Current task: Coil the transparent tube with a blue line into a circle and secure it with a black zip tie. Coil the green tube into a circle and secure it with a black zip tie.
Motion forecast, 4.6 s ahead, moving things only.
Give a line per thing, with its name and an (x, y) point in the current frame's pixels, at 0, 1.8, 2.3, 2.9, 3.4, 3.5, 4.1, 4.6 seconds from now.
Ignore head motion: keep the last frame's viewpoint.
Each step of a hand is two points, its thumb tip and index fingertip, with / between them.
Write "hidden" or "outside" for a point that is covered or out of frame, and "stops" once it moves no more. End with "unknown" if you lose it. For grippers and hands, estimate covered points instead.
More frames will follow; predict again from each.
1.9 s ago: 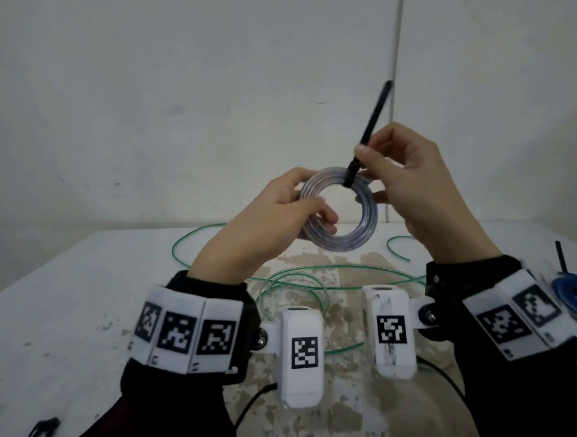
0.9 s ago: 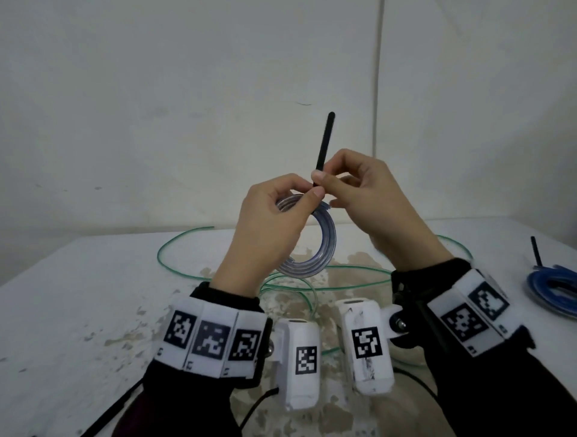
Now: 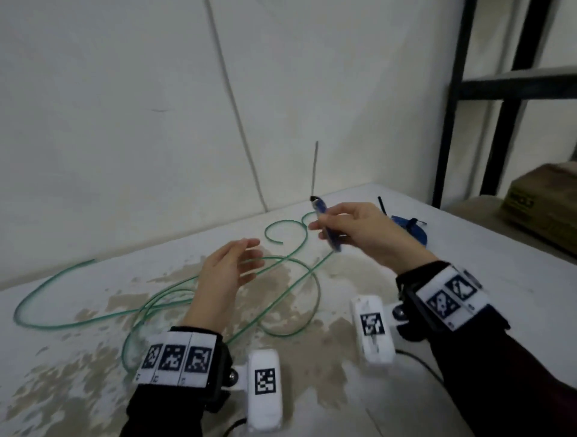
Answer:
coiled transparent tube with blue line: (327, 225) (392, 229) stops
black zip tie: (315, 173) (350, 214) stops
green tube: (252, 263) (278, 261) (227, 168) (147, 199) (137, 184) (136, 182) (164, 231) (164, 220)
left hand: (244, 241)/(260, 243) (254, 283)/(262, 284) (180, 230)/(180, 222) (139, 208)/(147, 225) (107, 195)/(117, 197) (118, 197)/(124, 198) (137, 205)/(152, 231) (134, 198)/(144, 229)
right hand: (319, 218)/(317, 223) (311, 233)/(307, 236) (234, 165)/(231, 181) (153, 195)/(182, 220) (160, 189)/(145, 211) (155, 184)/(133, 200) (138, 199)/(136, 211) (147, 193)/(148, 220)

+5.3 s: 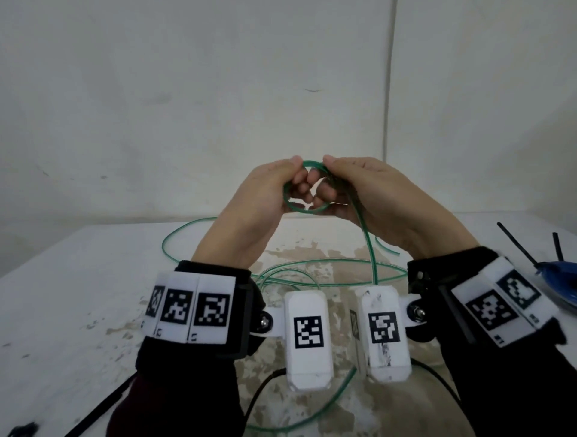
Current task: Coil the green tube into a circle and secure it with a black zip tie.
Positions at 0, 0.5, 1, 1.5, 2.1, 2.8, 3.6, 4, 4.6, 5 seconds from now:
green tube: (309, 187) (315, 192) (314, 201) (305, 185) (298, 178) (311, 181) (307, 182) (304, 184) (310, 183) (301, 179)
left hand: (298, 160)/(300, 185) (300, 164)/(301, 191) (305, 163)/(300, 192) (291, 151)/(285, 180) (280, 137)/(276, 171) (293, 149)/(298, 176) (288, 147)/(295, 180) (291, 152)/(289, 183) (289, 141)/(290, 176) (285, 140)/(283, 174)
right hand: (320, 159)/(310, 186) (324, 159)/(323, 186) (315, 166)/(312, 197) (323, 155)/(312, 182) (318, 161)/(299, 189) (327, 146)/(326, 177) (318, 151)/(312, 181) (318, 151)/(310, 185) (325, 146)/(315, 180) (323, 144)/(315, 177)

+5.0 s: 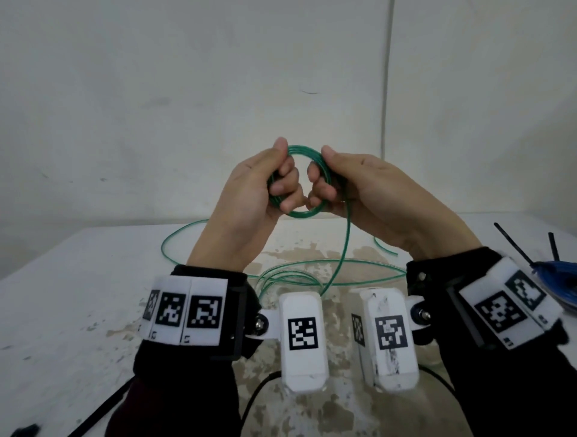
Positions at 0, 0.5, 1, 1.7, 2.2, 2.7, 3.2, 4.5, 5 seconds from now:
green tube: (300, 181) (306, 185) (308, 191) (301, 191) (304, 189) (299, 173) (294, 166) (303, 177) (304, 186)
left hand: (284, 143)/(282, 177) (288, 152)/(289, 178) (296, 155)/(293, 186) (290, 150)/(290, 184) (291, 146)/(295, 182) (279, 135)/(287, 169) (275, 130)/(285, 165) (288, 136)/(288, 173) (297, 144)/(295, 186)
right hand: (321, 146)/(314, 180) (323, 148)/(320, 184) (322, 153)/(321, 191) (316, 153)/(313, 187) (318, 149)/(309, 180) (316, 146)/(300, 173) (321, 140)/(303, 168) (318, 143)/(306, 174) (314, 155)/(311, 184)

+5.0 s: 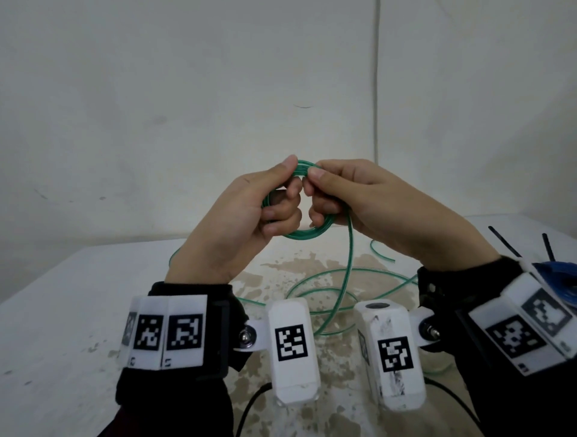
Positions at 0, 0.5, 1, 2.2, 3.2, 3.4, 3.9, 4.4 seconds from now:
green tube: (301, 200) (307, 200) (298, 194) (300, 197) (318, 203) (309, 193) (315, 185) (345, 173)
left hand: (292, 160)/(292, 201) (298, 154)/(297, 196) (291, 151)/(287, 194) (288, 158)/(290, 193) (308, 167)/(311, 199) (298, 154)/(299, 190) (299, 149)/(308, 183) (321, 174)/(350, 161)
right hand: (309, 169)/(308, 198) (311, 158)/(309, 195) (316, 155)/(303, 195) (319, 160)/(303, 192) (320, 154)/(320, 190) (325, 148)/(315, 185) (327, 142)/(317, 180) (361, 125)/(353, 161)

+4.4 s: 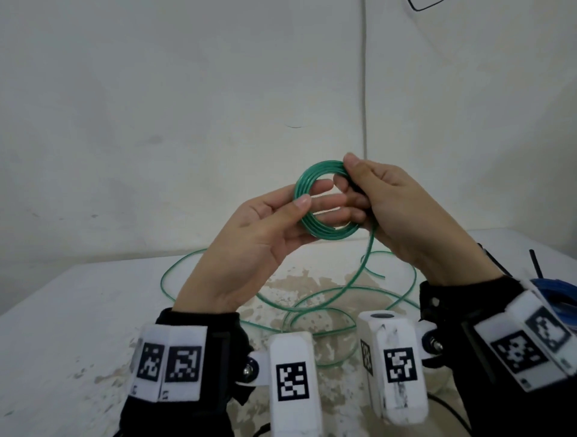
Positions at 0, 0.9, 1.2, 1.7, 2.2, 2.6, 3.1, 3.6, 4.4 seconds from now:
green tube: (330, 200) (291, 203) (294, 205) (297, 220) (305, 212) (301, 222) (276, 198) (279, 183) (274, 202)
left hand: (307, 202)/(335, 190) (271, 174)/(283, 200) (269, 171)/(280, 204) (278, 191)/(294, 212) (287, 183)/(298, 208) (289, 186)/(298, 217) (250, 170)/(270, 191) (248, 165)/(272, 190) (244, 171)/(261, 195)
right hand: (346, 153)/(338, 188) (318, 178)/(308, 202) (316, 171)/(299, 203) (338, 162)/(323, 197) (323, 169)/(313, 200) (316, 187)/(302, 213) (306, 193)/(285, 197) (314, 174)/(299, 195) (306, 190)/(285, 208)

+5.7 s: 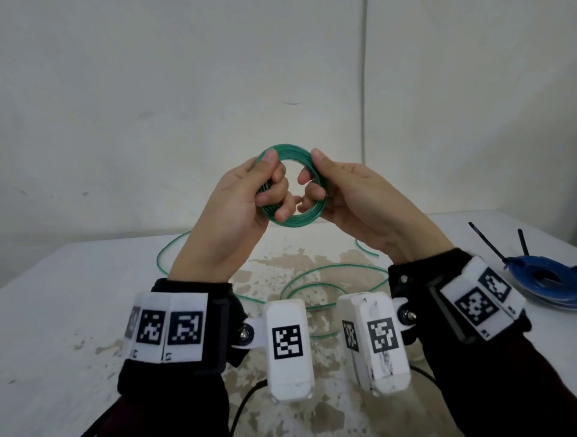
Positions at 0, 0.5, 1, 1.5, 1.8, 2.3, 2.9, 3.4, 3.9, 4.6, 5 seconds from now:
green tube: (291, 186) (273, 239) (159, 350) (138, 374) (152, 364) (242, 259) (287, 224) (274, 226) (259, 221) (262, 225) (267, 238)
black zip tie: hidden hidden (96, 426) (102, 412) (106, 360) (224, 220) (297, 209) (284, 206) (272, 189) (284, 196) (288, 203)
left hand: (273, 153)/(277, 183) (224, 198)/(251, 237) outside/(83, 417) (91, 427)/(84, 413) (79, 367)/(89, 374) (222, 216)/(204, 198) (269, 180)/(280, 193) (262, 176)/(262, 192) (249, 167)/(264, 173) (260, 174)/(280, 181) (276, 189)/(297, 192)
right hand: (314, 152)/(301, 182) (289, 200)/(288, 226) (182, 295)/(169, 334) (162, 316)/(149, 357) (173, 308)/(162, 348) (250, 210)/(250, 243) (290, 181)/(300, 215) (275, 190)/(272, 208) (268, 171)/(268, 203) (275, 172)/(285, 206) (280, 176)/(284, 182)

